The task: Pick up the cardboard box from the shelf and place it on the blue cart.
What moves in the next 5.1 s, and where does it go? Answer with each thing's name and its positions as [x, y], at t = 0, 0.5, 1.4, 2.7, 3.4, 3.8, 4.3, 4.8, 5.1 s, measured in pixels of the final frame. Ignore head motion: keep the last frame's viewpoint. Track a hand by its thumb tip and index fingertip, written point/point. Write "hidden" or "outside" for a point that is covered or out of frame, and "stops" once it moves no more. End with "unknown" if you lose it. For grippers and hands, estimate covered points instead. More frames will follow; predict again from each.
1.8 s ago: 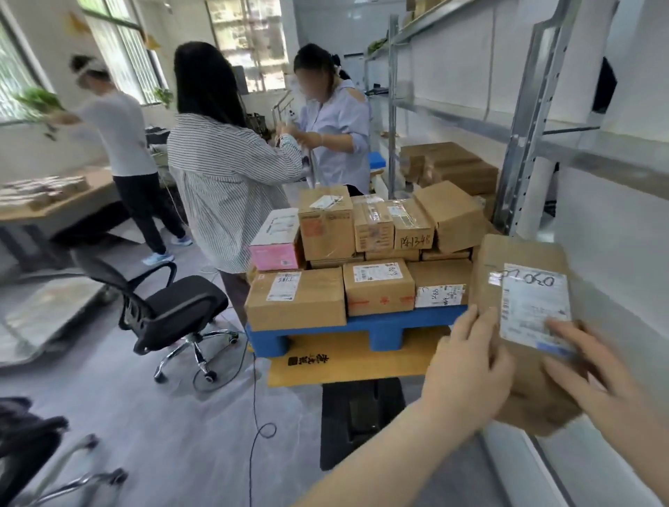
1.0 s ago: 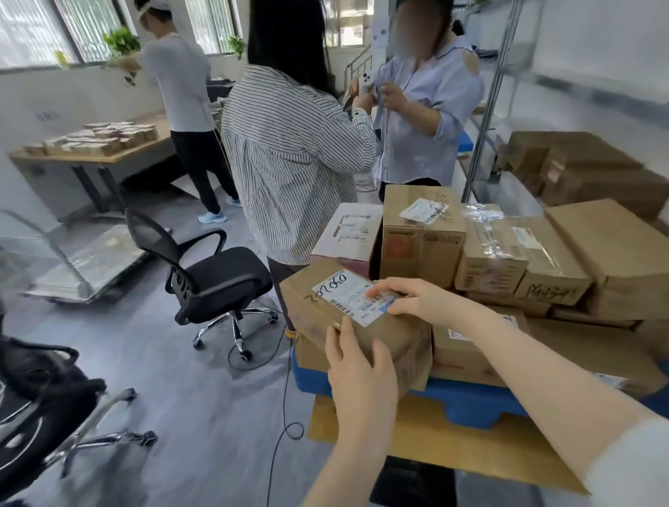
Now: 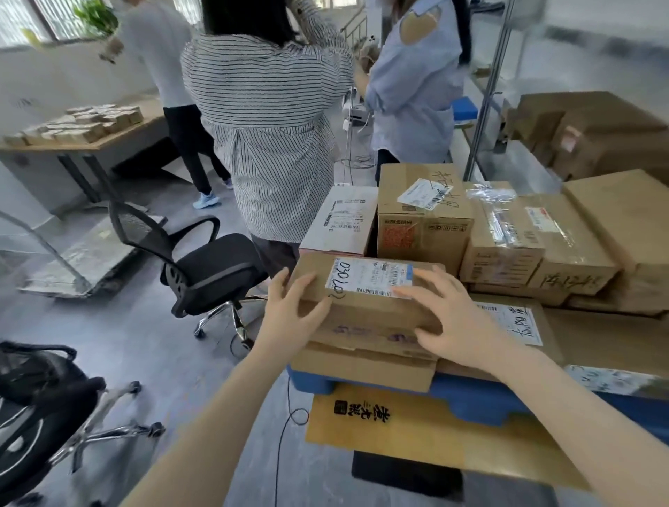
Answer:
long cardboard box with scribbled-out label: hidden hidden hidden hidden hidden outside [633, 416] [586, 337] [569, 330]
left hand: [328, 299]/[318, 274] [338, 303]/[327, 266] outside unknown
right hand: [413, 329]/[395, 288] [407, 318]/[396, 275] outside unknown

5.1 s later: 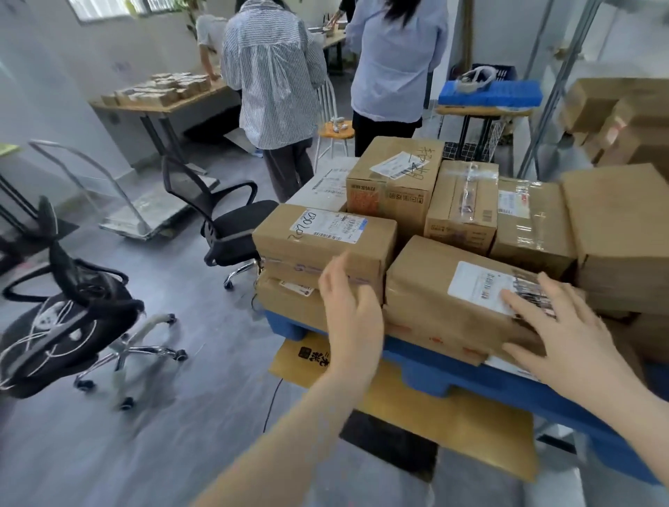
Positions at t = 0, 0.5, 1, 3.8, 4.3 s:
cardboard box with blue-white label and handwritten number: [325, 246] [320, 247] [318, 244] [311, 241] [311, 241]
long cardboard box with scribbled-out label: [476, 298] [462, 291] [457, 286] [451, 285] [451, 285]
left hand: [360, 287]/[348, 248] [266, 238]/[272, 250] [267, 224]/[263, 237] unknown
right hand: [502, 349]/[504, 294] [506, 326]/[493, 277] [486, 314]/[491, 267] unknown

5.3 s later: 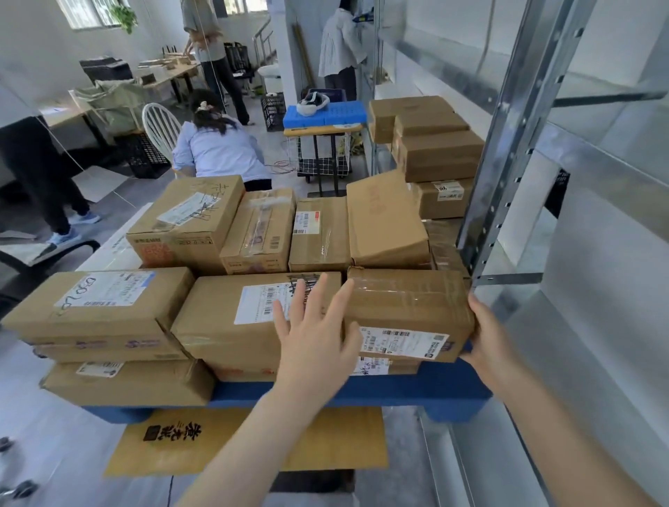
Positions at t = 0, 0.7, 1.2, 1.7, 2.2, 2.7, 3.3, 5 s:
taped darker cardboard box with side label: [408, 314] [395, 308] stops
left hand: [353, 320]/[349, 275] [332, 326]/[336, 280] [333, 326]/[337, 281] [320, 329]/[331, 284] [311, 339]/[326, 288] [309, 310]/[306, 266] [307, 313]/[305, 277] [90, 303]/[80, 272]
right hand: [465, 295]/[446, 293] [432, 293]/[447, 271] [420, 299]/[429, 272] [410, 316]/[414, 283] [402, 319]/[414, 280] [400, 217]/[416, 210] [411, 218]/[410, 224] [398, 316]/[414, 276]

